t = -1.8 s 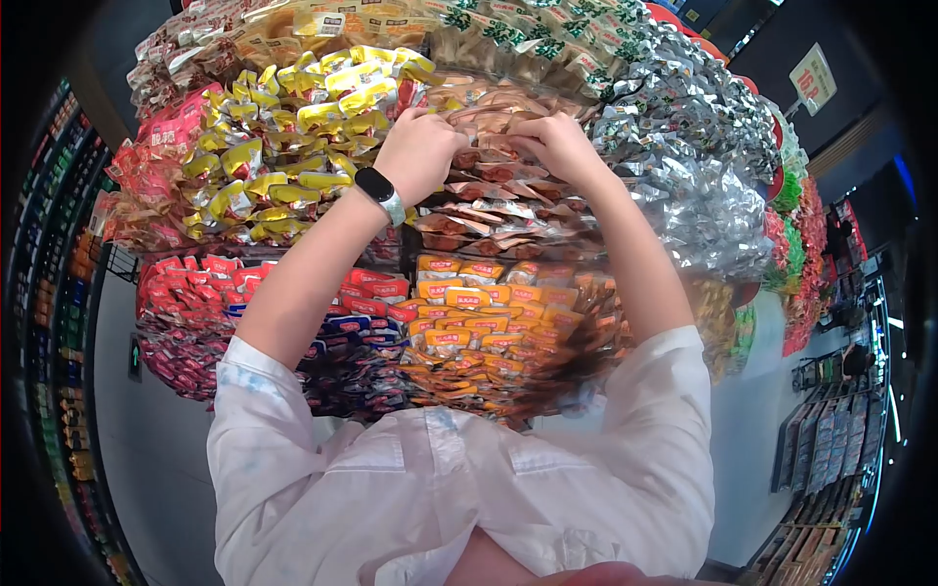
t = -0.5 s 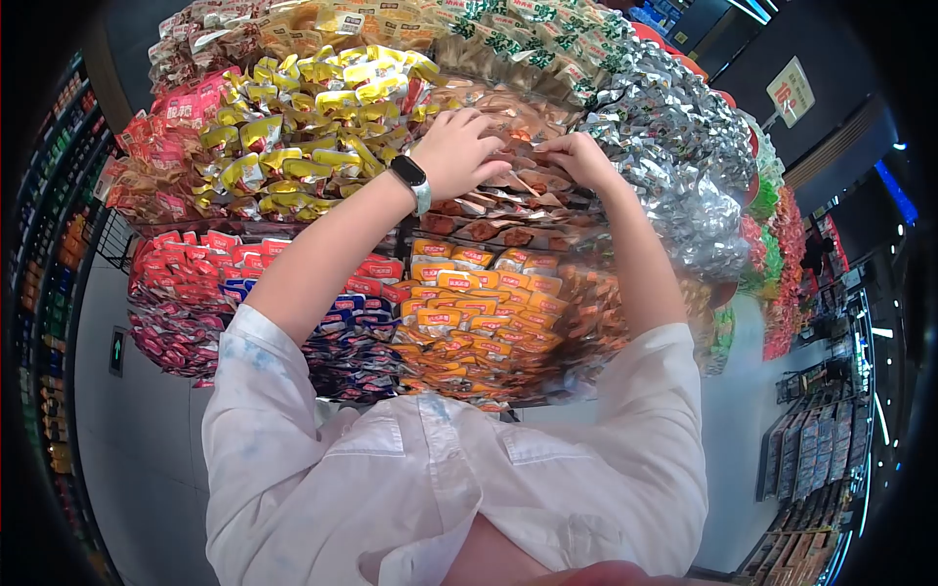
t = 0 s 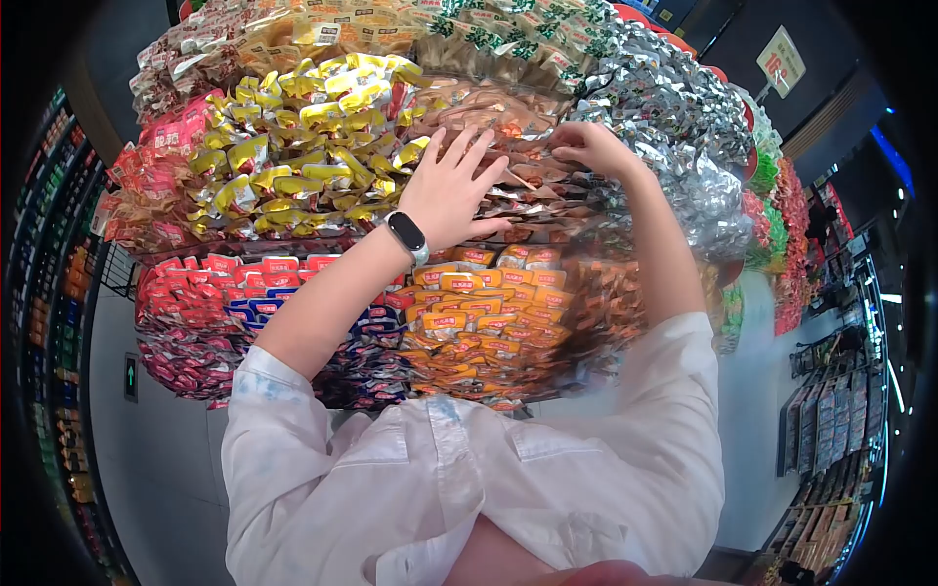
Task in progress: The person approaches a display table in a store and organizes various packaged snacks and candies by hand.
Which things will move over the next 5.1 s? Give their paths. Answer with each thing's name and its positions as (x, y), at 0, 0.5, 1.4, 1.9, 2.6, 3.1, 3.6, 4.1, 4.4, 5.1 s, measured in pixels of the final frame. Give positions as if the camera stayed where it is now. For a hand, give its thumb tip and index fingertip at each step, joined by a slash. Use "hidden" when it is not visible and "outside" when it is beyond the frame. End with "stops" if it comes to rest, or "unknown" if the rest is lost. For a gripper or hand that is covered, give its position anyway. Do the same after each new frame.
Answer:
left hand: (507, 217)/(505, 158) (504, 209)/(502, 158) (396, 149)/(402, 135) (393, 151)/(414, 138) (422, 170)/(397, 163) (404, 155)/(396, 150) (388, 150)/(390, 147) (391, 156)/(397, 156) (396, 164)/(390, 160) (389, 157)/(386, 147)
right hand: (556, 149)/(555, 141) (545, 145)/(541, 137) (553, 147)/(551, 132) (562, 166)/(558, 158) (553, 164)/(549, 157) (515, 163)/(518, 154) (455, 229)/(451, 208) (455, 236)/(452, 221) (446, 206)/(449, 197) (380, 204)/(436, 223)

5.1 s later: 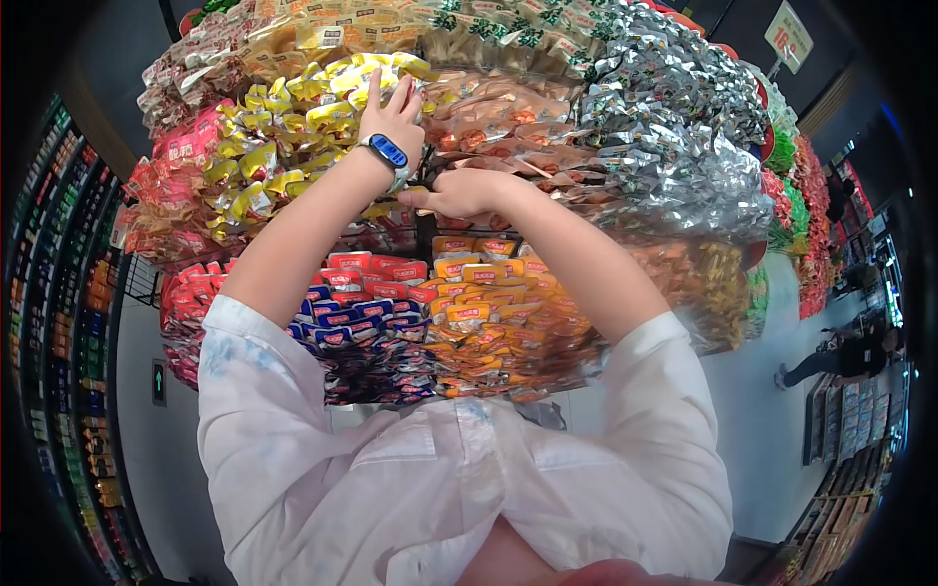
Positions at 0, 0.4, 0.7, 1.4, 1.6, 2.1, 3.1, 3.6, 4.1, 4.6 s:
yellow and silver snack packet: hidden hidden hidden hidden hidden (441, 177) (391, 311) (410, 345) (340, 346) (204, 224)
left hand: (403, 153)/(398, 143) (397, 156)/(392, 144) (397, 159)/(399, 143) (392, 156)/(412, 146) (401, 176)/(417, 165) (414, 196)/(409, 164) (398, 339)/(372, 308) (413, 369)/(395, 339) (336, 383)/(324, 360) (176, 247)/(175, 211)
right hand: (396, 200)/(454, 216) (400, 206)/(446, 212) (394, 210)/(436, 211) (399, 209)/(439, 204) (414, 186)/(445, 191) (463, 184)/(464, 183) (472, 317)/(442, 289) (435, 339)/(417, 321) (353, 335)/(357, 309) (245, 234)/(252, 218)

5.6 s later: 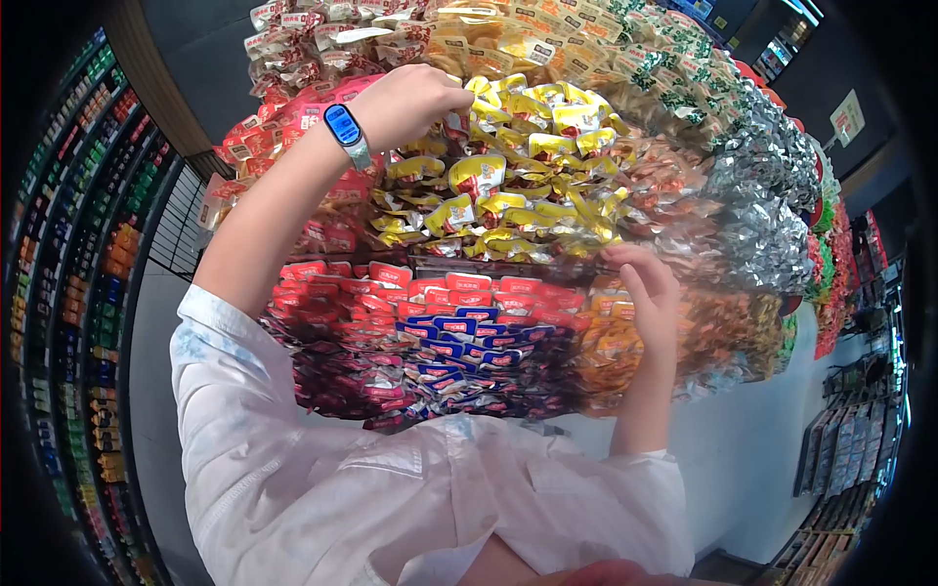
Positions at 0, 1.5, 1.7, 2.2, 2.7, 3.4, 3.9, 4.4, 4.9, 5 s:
left hand: (438, 108)/(454, 106) (426, 121)/(436, 122) (429, 127)/(438, 128) (608, 214)/(615, 195) (607, 232)/(611, 198) (603, 231)/(590, 212) (598, 248)/(589, 213) (588, 249)/(581, 212) (588, 246)/(588, 207) (591, 245)/(596, 208)
right hand: (621, 267)/(615, 258) (620, 218)/(631, 214) (617, 215)/(628, 201) (605, 203)/(605, 185) (587, 168)/(578, 161) (621, 154)/(604, 176) (597, 157)/(569, 159) (599, 157)/(567, 155) (659, 154)/(645, 151) (656, 151)/(649, 146)

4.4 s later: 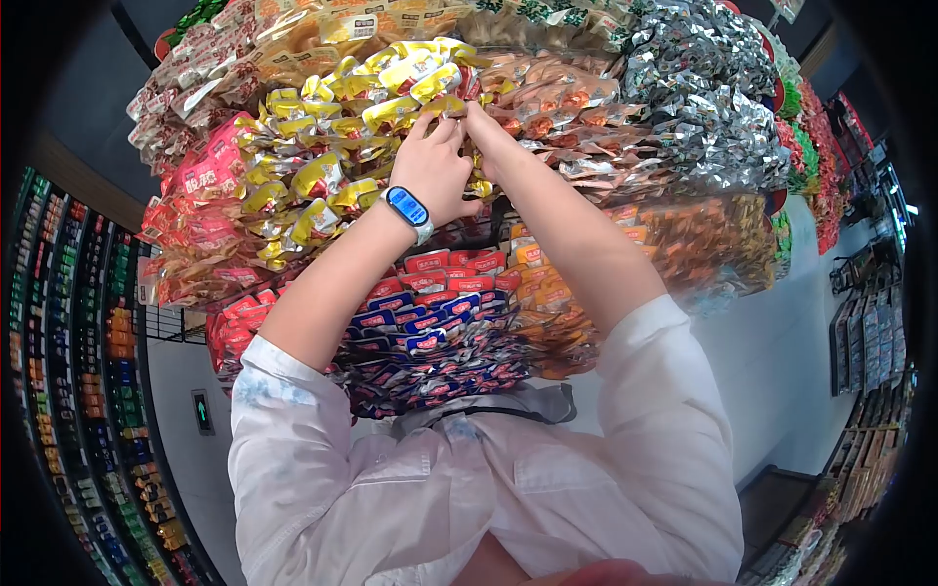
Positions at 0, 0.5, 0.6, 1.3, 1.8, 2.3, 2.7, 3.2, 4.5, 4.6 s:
yellow and silver snack packet: hidden hidden hidden (491, 79) (482, 65) (434, 62) (317, 99) (261, 136) (250, 137) (248, 141)
left hand: (474, 203)/(456, 167) (473, 200)/(459, 159) (476, 199)/(466, 157) (486, 197)/(479, 160) (487, 196)/(477, 162) (363, 187)/(342, 157) (311, 196)/(259, 164) (284, 204)/(231, 173) (266, 192)/(251, 156) (266, 192)/(250, 156)
right hand: (461, 102)/(431, 112) (512, 71)/(504, 74) (523, 69)/(519, 67) (506, 84)/(505, 73) (517, 30)/(514, 24) (498, 33)/(499, 30) (341, 56)/(349, 46) (269, 138)/(273, 127) (279, 143)/(271, 132) (270, 139)/(263, 127)

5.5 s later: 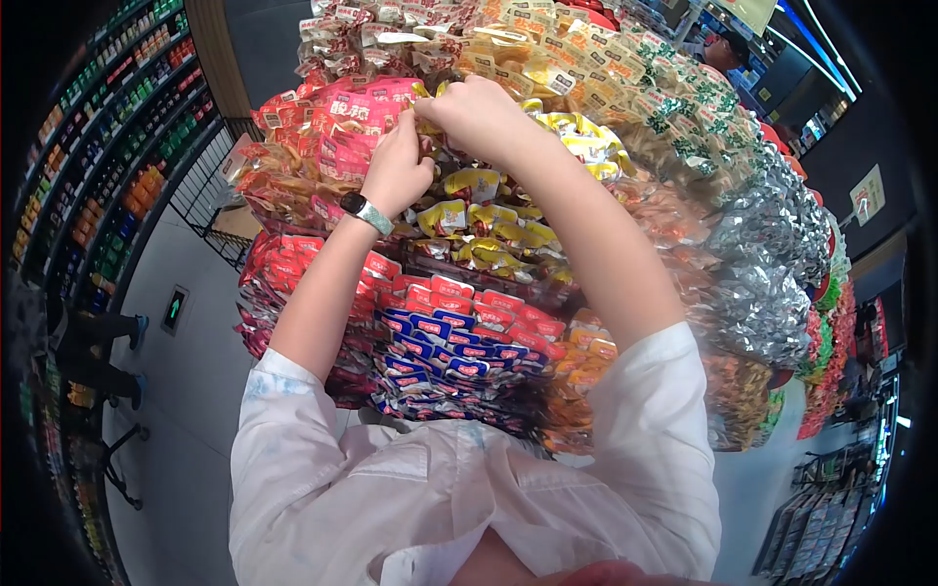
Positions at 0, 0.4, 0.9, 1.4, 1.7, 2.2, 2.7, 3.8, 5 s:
left hand: (423, 157)/(420, 120) (420, 155)/(421, 115) (443, 147)/(452, 124) (444, 128)/(464, 120) (430, 131)/(456, 121) (435, 139)/(457, 131) (464, 152)/(473, 145) (485, 156)/(511, 148) (585, 238)/(593, 228)
right hand: (447, 127)/(433, 117) (440, 130)/(435, 116) (467, 120)/(471, 114) (590, 185)/(587, 182) (556, 187)/(549, 172) (490, 195)/(488, 172) (526, 206)/(522, 171) (619, 248)/(614, 242) (606, 233)/(599, 227)

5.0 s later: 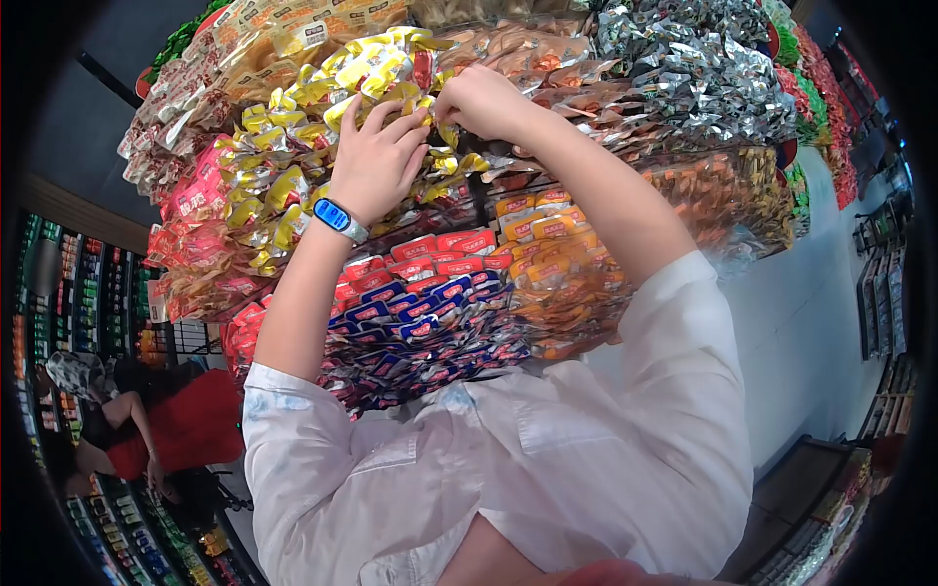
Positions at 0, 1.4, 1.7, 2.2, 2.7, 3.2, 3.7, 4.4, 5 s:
yellow and silver snack packet: (446, 130) (469, 87) (433, 89) (385, 257) (404, 295) (192, 194) (229, 180) (245, 157) hidden
left hand: (419, 145)/(424, 129) (403, 173)/(399, 158) (299, 177)/(286, 157) (353, 259)/(343, 233) (384, 315)/(378, 273) (197, 200)/(173, 191) (238, 198)/(218, 163) (234, 186)/(231, 169) (240, 193)/(242, 174)
right hand: (455, 119)/(444, 119) (528, 52)/(515, 56) (510, 61)/(500, 64) (451, 254)/(437, 241) (428, 308)/(410, 264) (462, 283)/(462, 225) (476, 287)/(465, 235) (463, 115)/(464, 115) (455, 117)/(457, 112)

